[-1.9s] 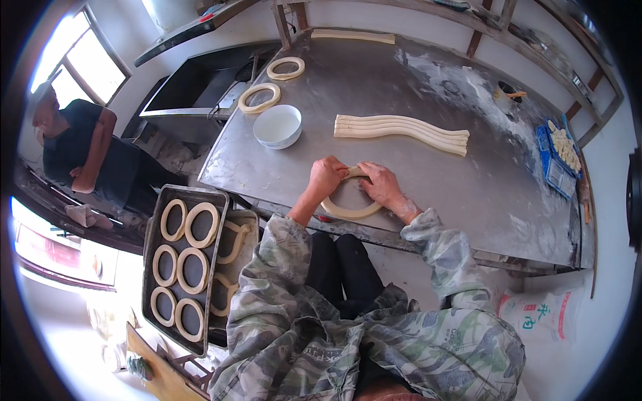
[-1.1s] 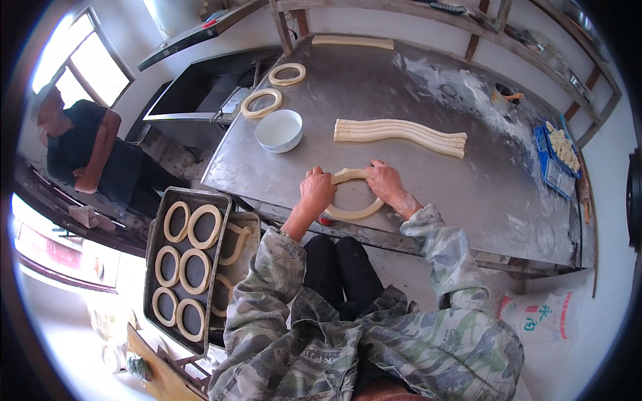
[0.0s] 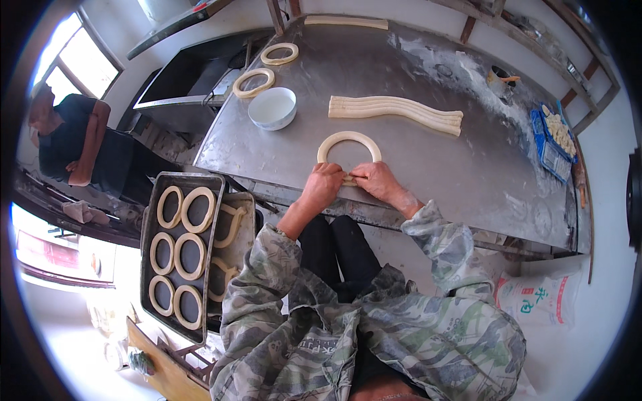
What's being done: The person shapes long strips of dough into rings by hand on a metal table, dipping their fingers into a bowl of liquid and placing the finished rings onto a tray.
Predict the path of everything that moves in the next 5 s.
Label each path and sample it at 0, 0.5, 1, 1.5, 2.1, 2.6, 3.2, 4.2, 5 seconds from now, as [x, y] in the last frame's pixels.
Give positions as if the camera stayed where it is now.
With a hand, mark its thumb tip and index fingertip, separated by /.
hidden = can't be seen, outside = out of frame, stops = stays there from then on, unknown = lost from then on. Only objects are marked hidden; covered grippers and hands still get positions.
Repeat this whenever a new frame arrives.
pale dough ring: [349, 158] [349, 158] [349, 158] [348, 157] [347, 159] [350, 159] [303, 70] stops
pale length of dough: [394, 111] [394, 111] [394, 111] [394, 111] [394, 111] [394, 111] [394, 111] [393, 129] [364, 153]
left hand: [340, 181]/[344, 176] [336, 184]/[340, 177] [330, 185]/[336, 175] [329, 186]/[334, 173] [325, 159]/[313, 157] [328, 147]/[331, 141] [283, 92]/[280, 87] [343, 136]/[343, 133] [345, 179]/[346, 164]
right hand: [356, 180]/[351, 174] [357, 181]/[359, 179] [354, 180]/[356, 181] [346, 181]/[344, 176] [361, 146]/[369, 144] [369, 137]/[362, 134] [365, 89]/[365, 86] [435, 146]/[437, 145] [392, 168]/[391, 157]

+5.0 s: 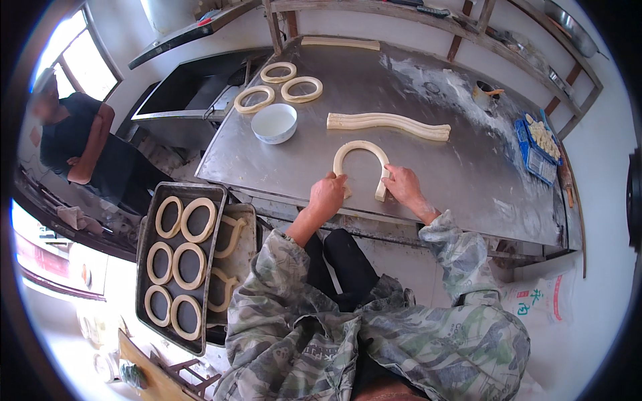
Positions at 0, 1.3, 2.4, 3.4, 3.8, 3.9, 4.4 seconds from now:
left hand: [342, 190]/[344, 176] [357, 196]/[361, 187] [356, 191]/[360, 184] [361, 189]/[359, 188] stops
right hand: [386, 180]/[385, 170] [371, 195]/[370, 186] [370, 190]/[369, 189] [368, 183]/[361, 183] [367, 186]/[362, 184] [371, 186]/[369, 184] [373, 188]/[370, 186]

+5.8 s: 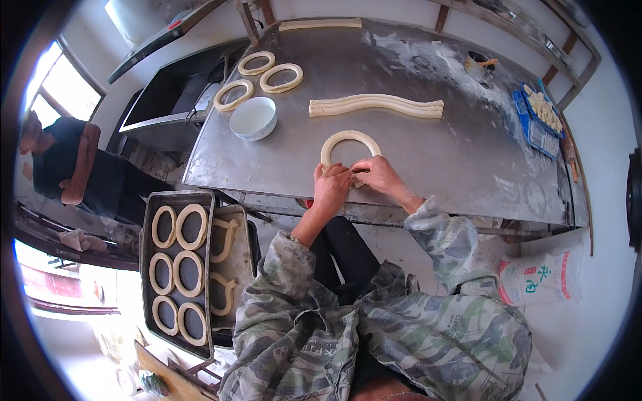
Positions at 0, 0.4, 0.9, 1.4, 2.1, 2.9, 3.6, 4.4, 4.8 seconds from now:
pale length of dough: [351, 157] [352, 157] [351, 157] [351, 159] [338, 164] [336, 172] stops
left hand: [350, 180]/[352, 173] [354, 177]/[355, 173] [347, 180]/[350, 177] [329, 158]/[317, 155] [312, 179]/[316, 172] [326, 152]/[322, 146] [330, 152]/[326, 147] [333, 149]/[330, 148] [333, 149]/[332, 147]
right hand: [358, 176]/[354, 168] [365, 174]/[358, 165] [357, 178]/[359, 176] [365, 146]/[369, 141] [376, 170]/[367, 158] [338, 146]/[331, 141] [336, 145]/[330, 140] [334, 158]/[332, 136] [334, 155]/[330, 138]

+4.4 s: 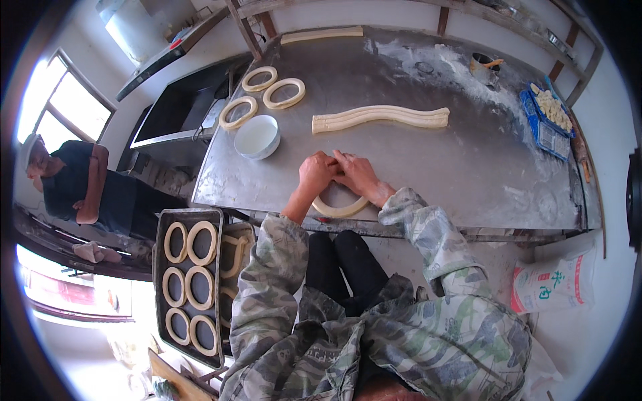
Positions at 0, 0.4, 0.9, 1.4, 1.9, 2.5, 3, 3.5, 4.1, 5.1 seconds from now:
pale length of dough: [340, 189] [341, 191] [341, 191] [341, 191] [340, 190] [339, 190] [340, 190] [342, 190] [341, 189] [325, 159]
left hand: [336, 166]/[333, 166] [337, 166]/[336, 164] [337, 167]/[336, 162] [335, 172]/[332, 169] [331, 172]/[329, 170] [333, 172]/[333, 170] [336, 169]/[336, 167] [336, 176]/[335, 164] [338, 174]/[337, 166] [308, 166]/[303, 156]
right hand: [337, 176]/[334, 153] [338, 172]/[333, 155] [343, 172]/[332, 157] [346, 175]/[335, 156] [343, 184]/[335, 165] [341, 176]/[336, 163] [348, 174]/[342, 159] [346, 174]/[335, 153] [348, 173]/[340, 152] [353, 153]/[346, 137]

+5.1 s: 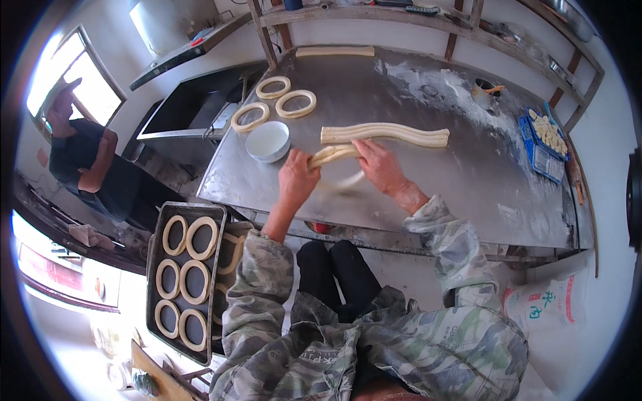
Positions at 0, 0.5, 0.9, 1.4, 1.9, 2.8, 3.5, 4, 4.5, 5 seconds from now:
pale length of dough: [335, 166] [342, 186] [342, 187] [342, 187] [338, 188] [345, 102] stops
pale length of dough: [385, 133] [385, 133] [385, 133] [385, 133] [385, 133] [385, 133] [385, 139] [383, 165] [361, 181] [363, 185]
left hand: [318, 171]/[314, 161] [334, 210]/[337, 202] [333, 210]/[336, 204] [331, 212]/[334, 204] [318, 187]/[307, 185] [314, 99]/[315, 96] [342, 152]/[342, 148] [329, 180]/[328, 178] [333, 197]/[328, 185] [349, 211]/[354, 203]
right hand: [361, 163]/[356, 147] [350, 210]/[349, 199] [346, 208]/[345, 205] [347, 208]/[346, 203] [339, 184]/[344, 180] [366, 91]/[364, 90] [401, 151]/[398, 144] [431, 171]/[434, 169] [394, 193]/[394, 183] [385, 212]/[382, 205]

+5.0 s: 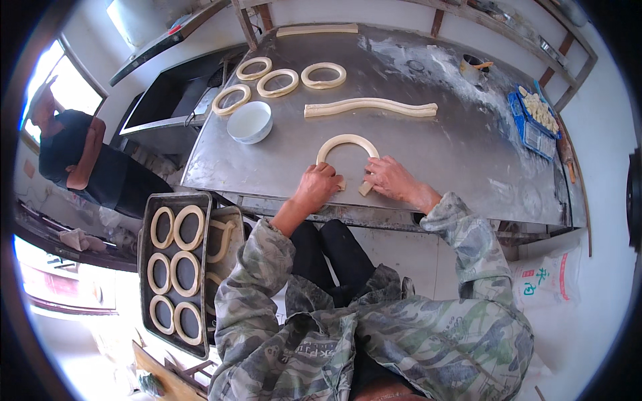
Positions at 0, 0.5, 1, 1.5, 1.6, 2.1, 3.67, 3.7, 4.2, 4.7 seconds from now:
left hand: [336, 188]/[340, 180] [344, 189]/[344, 184] [344, 190]/[345, 185] [344, 183]/[346, 181] [344, 184]/[346, 181] [346, 188]/[345, 186] stops
right hand: [373, 187]/[370, 180] [361, 190]/[359, 182] [357, 191]/[355, 183] [358, 185]/[361, 183] [359, 186]/[361, 184] [357, 181]/[356, 180] [363, 183]/[360, 181] [363, 183]/[360, 181] [357, 182]/[357, 179] [352, 182]/[353, 177]

